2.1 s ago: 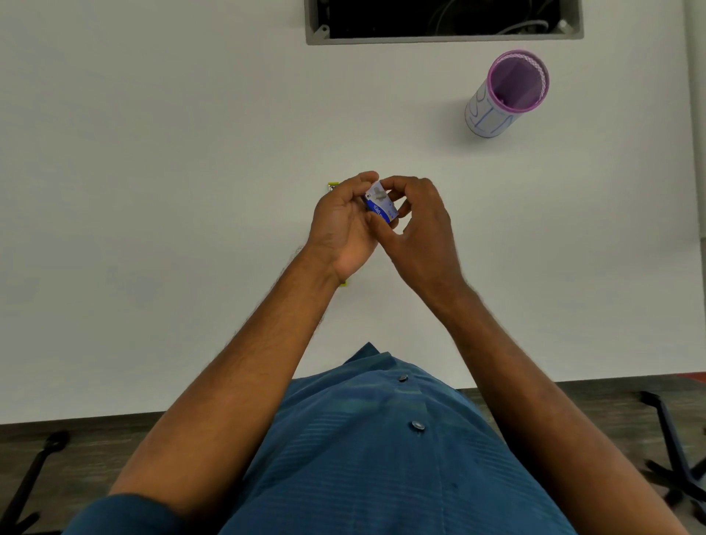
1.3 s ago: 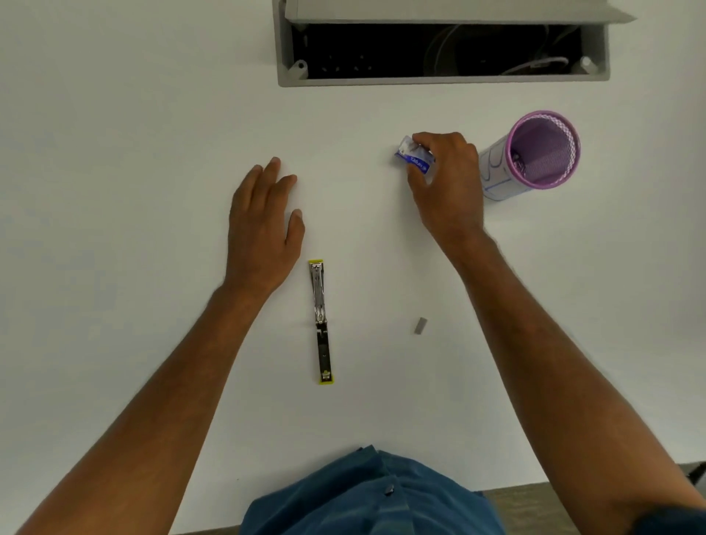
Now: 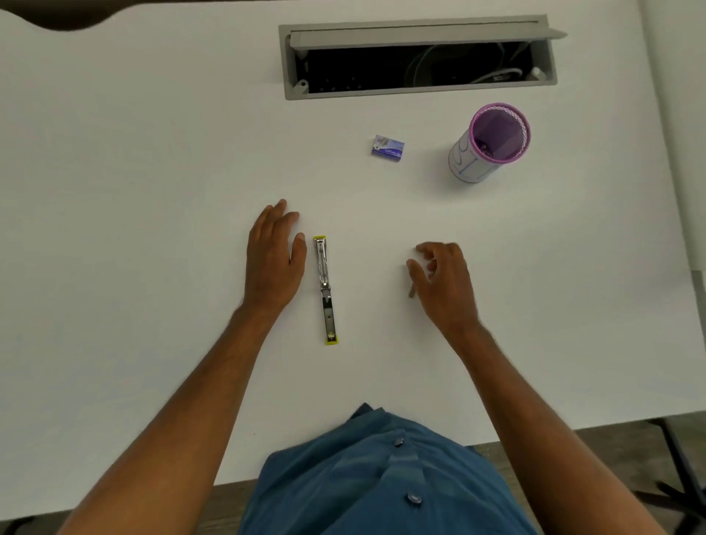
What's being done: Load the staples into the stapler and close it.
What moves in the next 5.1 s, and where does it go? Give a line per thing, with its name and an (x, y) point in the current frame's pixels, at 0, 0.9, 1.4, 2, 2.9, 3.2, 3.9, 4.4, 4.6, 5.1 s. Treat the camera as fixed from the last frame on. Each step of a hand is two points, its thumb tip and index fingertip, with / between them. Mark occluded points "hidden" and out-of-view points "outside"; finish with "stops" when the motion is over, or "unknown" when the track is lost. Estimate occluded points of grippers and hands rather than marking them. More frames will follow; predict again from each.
metal stapler with yellow tips: (325, 290) (327, 291) (354, 298) (361, 292) (366, 296) (367, 301) (367, 301) (377, 301) stops
strip of staples: (411, 291) (393, 302) (380, 275) (368, 269) (367, 270) (371, 272) (373, 270) hidden hidden hidden
left hand: (296, 237)/(295, 217) (319, 289)/(326, 282) (343, 294)/(357, 288) (355, 286)/(368, 281) (363, 287)/(371, 290) (366, 291)/(375, 295) (367, 292)/(376, 292) (371, 294)/(384, 292) stops
right hand: (411, 262)/(420, 248) (395, 309)/(390, 295) (381, 285)/(379, 265) (371, 285)/(372, 253) (370, 287)/(360, 259) (373, 288)/(361, 262) (373, 289)/(367, 253) (377, 275)/(390, 231) (372, 278)/(384, 232) (381, 260)/(389, 234)

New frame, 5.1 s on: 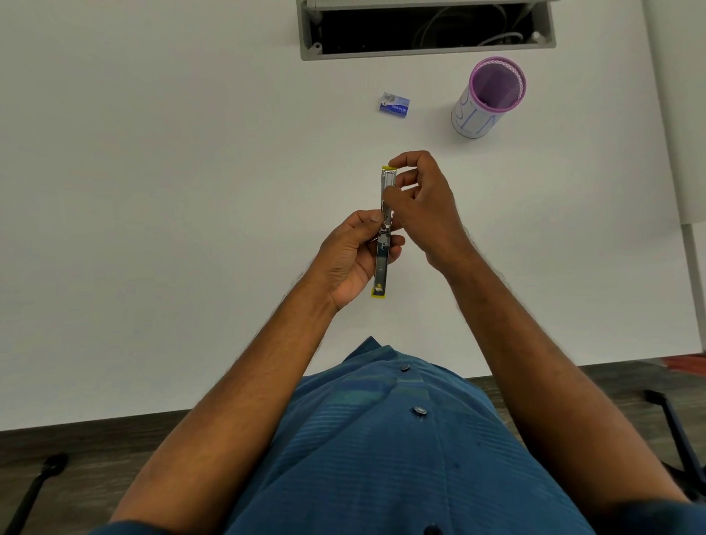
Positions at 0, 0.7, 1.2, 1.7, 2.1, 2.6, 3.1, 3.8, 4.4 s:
metal stapler with yellow tips: (384, 232) (371, 229) (373, 232) (372, 232) (353, 207) (366, 179) (381, 192) (407, 180) (414, 167)
left hand: (379, 218)/(389, 218) (365, 212)/(375, 209) (367, 215)/(377, 212) (365, 214)/(376, 211) (348, 195)/(356, 193) (367, 204)/(376, 196) (377, 210)/(389, 194) (333, 201)/(328, 187) (330, 216)/(314, 188)
right hand: (386, 187)/(393, 164) (374, 207)/(372, 199) (378, 207)/(378, 193) (379, 212)/(376, 189) (383, 248)/(367, 194) (363, 203)/(387, 146) (387, 155)/(370, 152) (429, 130)/(386, 139) (436, 120)/(386, 129)

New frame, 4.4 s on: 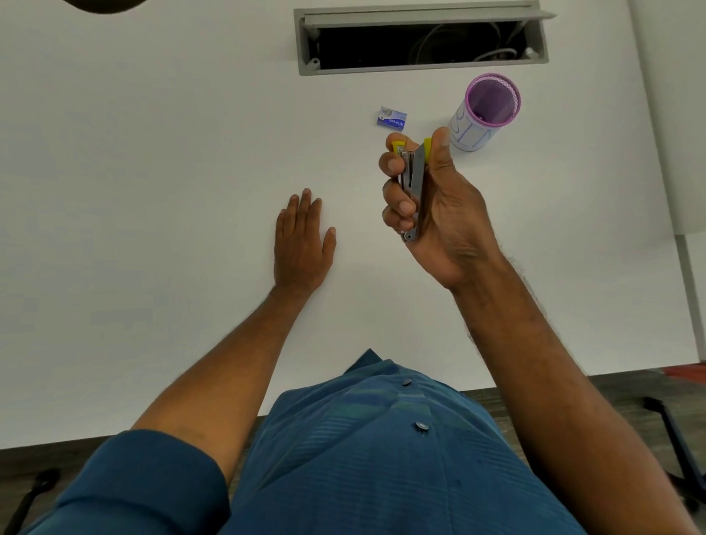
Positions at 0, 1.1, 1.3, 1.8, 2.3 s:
metal stapler with yellow tips: (413, 185) (375, 202) (376, 202) (370, 200) (369, 199)
right hand: (434, 139)/(385, 149) (365, 207)/(372, 186) (366, 208)/(376, 192) (367, 207)/(375, 187) (387, 199)/(401, 182)

